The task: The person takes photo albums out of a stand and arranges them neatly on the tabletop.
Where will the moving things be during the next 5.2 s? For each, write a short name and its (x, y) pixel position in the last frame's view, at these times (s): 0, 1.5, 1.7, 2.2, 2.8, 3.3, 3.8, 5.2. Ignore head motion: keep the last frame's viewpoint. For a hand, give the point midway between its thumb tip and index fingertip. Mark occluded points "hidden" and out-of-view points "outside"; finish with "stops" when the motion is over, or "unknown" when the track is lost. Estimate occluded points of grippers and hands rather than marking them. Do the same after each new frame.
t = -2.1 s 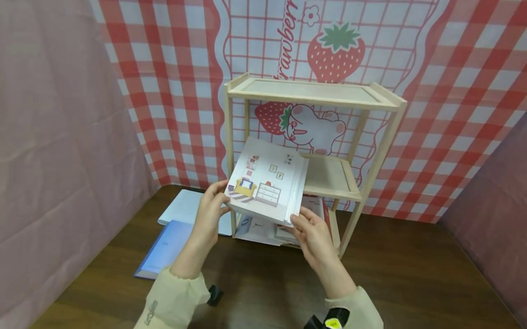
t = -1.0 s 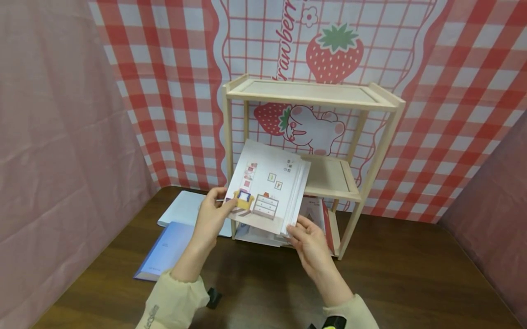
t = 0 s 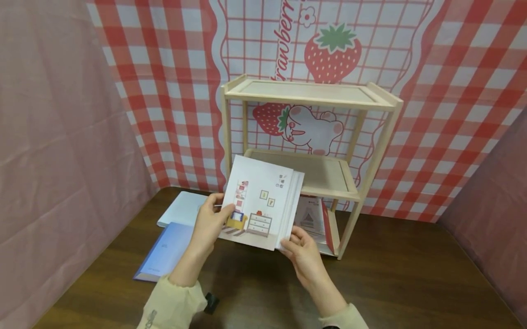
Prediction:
stack of albums with yellow armchair cover: (259, 203) (239, 235) (236, 239) (231, 247) (229, 254) (227, 259) (224, 266) (220, 274)
left hand: (237, 201) (221, 214) (219, 216) (216, 222) (217, 228) (218, 234) (217, 241) (213, 249)
right hand: (286, 233) (269, 262) (266, 266) (260, 273) (259, 278) (256, 278) (254, 283) (252, 290)

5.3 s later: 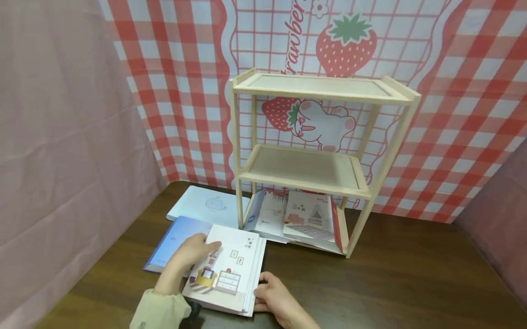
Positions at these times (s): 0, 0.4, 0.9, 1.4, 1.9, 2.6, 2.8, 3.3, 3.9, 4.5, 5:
left hand: (220, 244) (219, 243) (218, 242) (216, 241) (213, 245) (212, 245) (214, 243) (224, 236) (244, 236) (269, 233) (284, 231)
right hand: (258, 287) (255, 289) (258, 283) (259, 276) (261, 272) (261, 272) (266, 269) (286, 259) (320, 248) (341, 246) (345, 248)

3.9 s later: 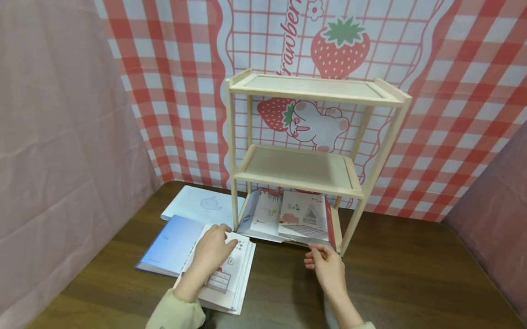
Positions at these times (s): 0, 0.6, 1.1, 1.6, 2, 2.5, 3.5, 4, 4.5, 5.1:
stack of albums with pink armchair cover and red edge: (305, 218) (305, 218) (305, 218) (305, 218) (305, 218) (305, 218) (305, 222) (306, 227) (306, 231) (304, 237)
left hand: (239, 235) (264, 232) (279, 230) (284, 229) (289, 231) (289, 230) (287, 231) (285, 234) (284, 235) (284, 241)
right hand: (315, 247) (335, 245) (339, 246) (339, 248) (340, 249) (339, 247) (341, 250) (336, 248) (333, 253) (331, 264)

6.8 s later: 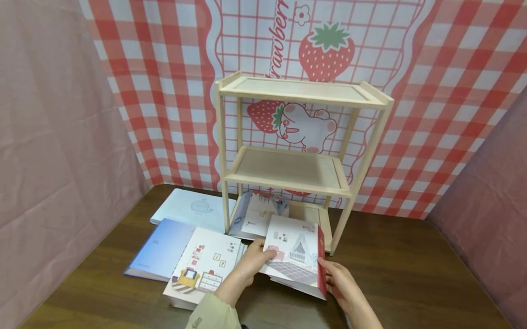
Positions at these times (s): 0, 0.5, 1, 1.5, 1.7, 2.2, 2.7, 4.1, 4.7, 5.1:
stack of albums with pink armchair cover and red edge: (294, 254) (292, 260) (285, 269) (282, 277) (281, 279) (273, 282) (270, 282) stops
left hand: (280, 248) (280, 250) (271, 259) (268, 268) (265, 269) (261, 273) (254, 270) (258, 279) (258, 279) (260, 272)
right hand: (321, 260) (321, 264) (317, 268) (313, 272) (312, 271) (307, 279) (303, 279) (303, 279) (302, 273) (302, 271)

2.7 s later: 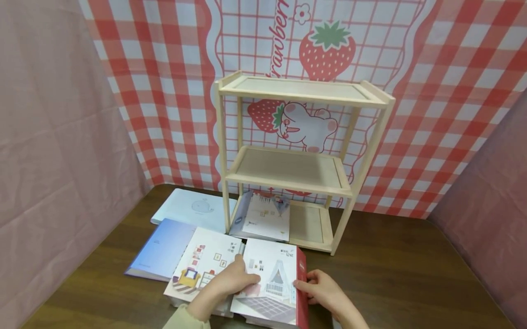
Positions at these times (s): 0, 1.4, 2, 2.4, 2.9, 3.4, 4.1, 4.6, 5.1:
left hand: (255, 270) (259, 279) (258, 279) (261, 272) (259, 240) (249, 226) (250, 226) (254, 226) (254, 223)
right hand: (304, 279) (304, 279) (303, 273) (303, 271) (303, 249) (301, 231) (296, 229) stops

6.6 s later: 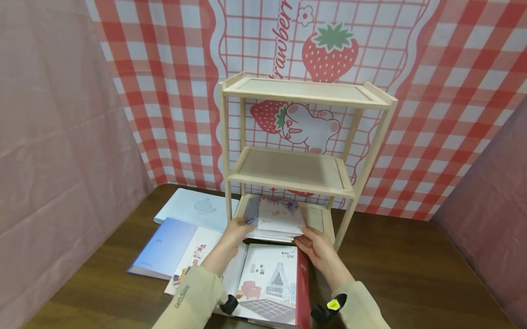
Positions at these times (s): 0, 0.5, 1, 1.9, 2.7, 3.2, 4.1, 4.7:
stack of albums with white and blue-gray cover: (274, 219) (274, 222) (275, 225) (277, 229) (280, 236) (284, 241) (292, 252) (297, 258)
left hand: (255, 222) (255, 226) (253, 227) (254, 229) (259, 236) (263, 238) (271, 242) (275, 248)
right hand: (307, 227) (309, 231) (312, 233) (315, 242) (317, 250) (320, 259) (326, 258) (331, 263)

